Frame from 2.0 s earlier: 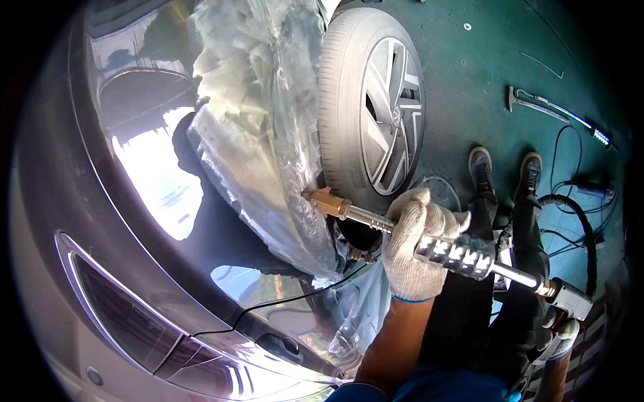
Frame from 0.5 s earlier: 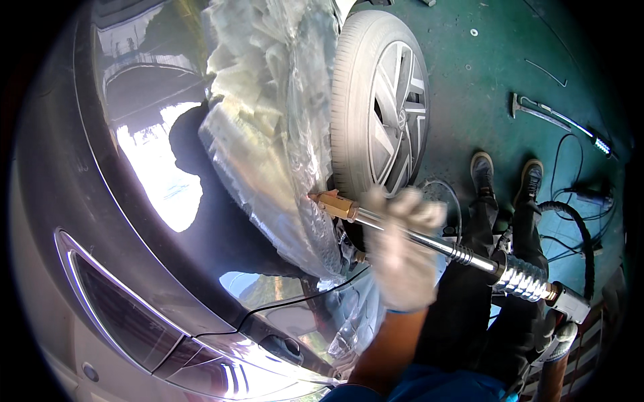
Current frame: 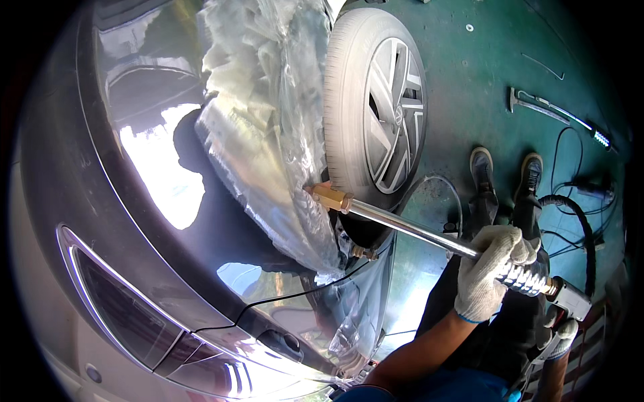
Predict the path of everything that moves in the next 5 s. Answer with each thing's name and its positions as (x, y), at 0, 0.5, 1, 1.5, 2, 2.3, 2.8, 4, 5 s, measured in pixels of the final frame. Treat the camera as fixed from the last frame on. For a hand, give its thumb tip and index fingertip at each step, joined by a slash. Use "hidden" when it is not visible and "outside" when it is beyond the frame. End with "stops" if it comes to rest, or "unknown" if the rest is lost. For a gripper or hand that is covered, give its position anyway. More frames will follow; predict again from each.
chrome slide-hammer dent puller with brass tip: (453, 245) (448, 250) (450, 243) (451, 247) (452, 253) (451, 259) (450, 258) (445, 246) (443, 250)
left hand: (494, 237)/(507, 237) (300, 187)/(317, 203) (326, 179)/(336, 179) (328, 185)/(333, 192) (363, 214)/(372, 190) (479, 229)/(485, 246) (306, 202)/(330, 196) (329, 176)/(334, 176) (472, 229)/(484, 205)
right hand: (563, 332)/(550, 320) (556, 332)/(545, 321) (565, 325)/(551, 316) (564, 324)/(551, 305) (560, 327)/(548, 303) (556, 327)/(543, 305) (555, 333)/(545, 315) (558, 332)/(545, 312) (561, 330)/(550, 313)

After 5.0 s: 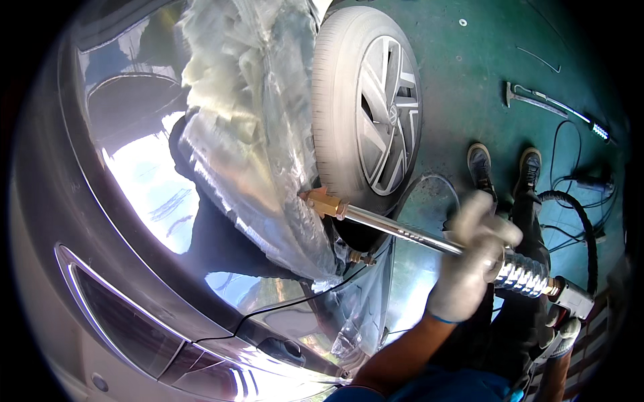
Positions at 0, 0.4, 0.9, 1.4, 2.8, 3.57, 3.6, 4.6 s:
chrome slide-hammer dent puller with brass tip: (452, 249) (454, 256) (458, 238) (459, 240) (459, 245) (456, 237) stops
left hand: (477, 230)/(490, 206) (304, 190)/(328, 203) (349, 171)/(352, 174) (340, 177)/(346, 167) (334, 176)/(347, 189) (334, 177)/(345, 162) (338, 183)/(352, 164) (317, 175)/(343, 175)
right hand: (565, 335)/(556, 317) (556, 339)/(545, 325) (565, 329)/(556, 316) (565, 336)/(554, 320) (561, 338)/(551, 324) (565, 336)/(552, 330) (565, 338)/(552, 329) (565, 335)/(552, 319)

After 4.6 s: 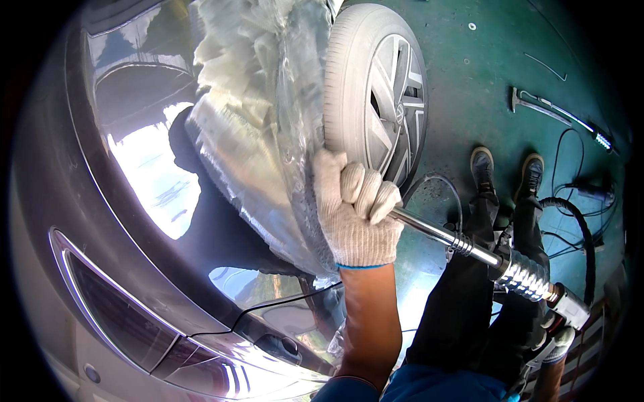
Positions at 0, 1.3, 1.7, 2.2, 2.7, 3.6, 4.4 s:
chrome slide-hammer dent puller with brass tip: (455, 240) (448, 250) (451, 255) (447, 249) (449, 253) (449, 237) (449, 244)
left hand: (305, 176)/(333, 177) (334, 185)/(348, 174) (388, 217)/(402, 197) (493, 245)/(507, 235) (315, 190)/(337, 211) (339, 162)/(341, 165) (490, 237)/(509, 228)
right hand: (561, 334)/(548, 318) (553, 334)/(539, 327) (553, 339)/(538, 332) (555, 335)/(540, 325) (550, 337)/(537, 328) (556, 334)/(542, 328) (555, 337)/(545, 317)

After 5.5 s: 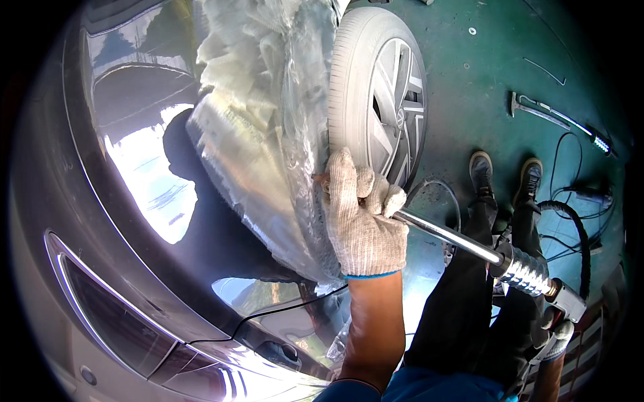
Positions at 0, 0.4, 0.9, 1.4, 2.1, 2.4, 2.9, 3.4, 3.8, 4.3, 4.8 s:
chrome slide-hammer dent puller with brass tip: (455, 238) (456, 238) (455, 239) (456, 244) (455, 243) (456, 236) (459, 241) (462, 253) (456, 245) (461, 241) (456, 246)
left hand: (337, 161)/(340, 161) (334, 162)/(341, 155) (459, 202)/(459, 182) (513, 243)/(524, 220) (345, 164)/(348, 186) (345, 153)/(340, 171) (331, 163)/(343, 155) (470, 197)/(479, 218) (387, 179)/(409, 169) (345, 165)/(360, 167) (349, 168)/(348, 180)
right hand: (559, 332)/(546, 324) (562, 332)/(550, 328) (563, 336)/(552, 322) (565, 332)/(550, 304) (561, 328)/(548, 318) (559, 328)/(548, 317) (560, 336)/(550, 332) (556, 340)/(547, 326) (558, 337)/(547, 325) (562, 331)/(549, 323) (555, 334)/(542, 323)

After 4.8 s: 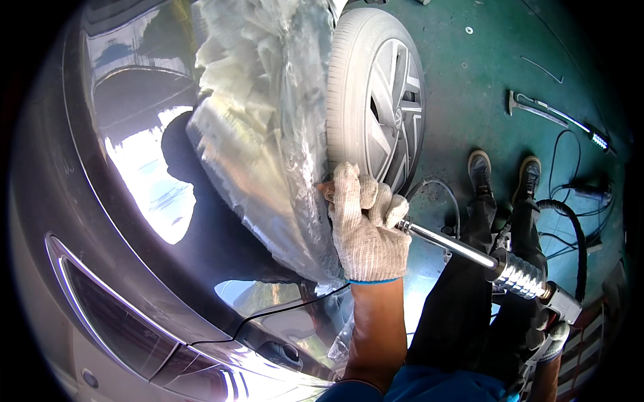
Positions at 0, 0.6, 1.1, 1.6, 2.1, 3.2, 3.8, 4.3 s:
left hand: (346, 169)/(344, 182) (422, 205)/(435, 196) (497, 238)/(504, 213) (318, 178)/(333, 193) (323, 172)/(336, 170) (498, 236)/(500, 200) (316, 175)/(338, 184) (330, 173)/(340, 168)

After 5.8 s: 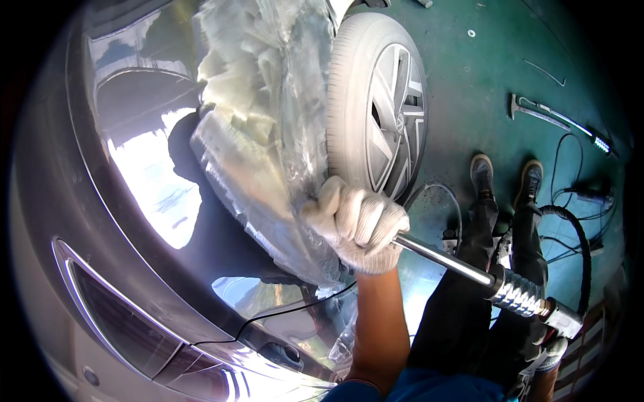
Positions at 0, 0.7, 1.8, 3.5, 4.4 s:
chrome slide-hammer dent puller with brass tip: (451, 262) (446, 248) (451, 249) (446, 242) (446, 257)
left hand: (309, 198)/(331, 209) (322, 180)/(338, 172) (476, 238)/(483, 201) (503, 232)/(509, 218) (294, 196)/(313, 199)
right hand: (557, 337)/(543, 335) (557, 333)/(545, 321) (557, 339)/(543, 318) (557, 332)/(542, 317) (547, 345)/(535, 329)

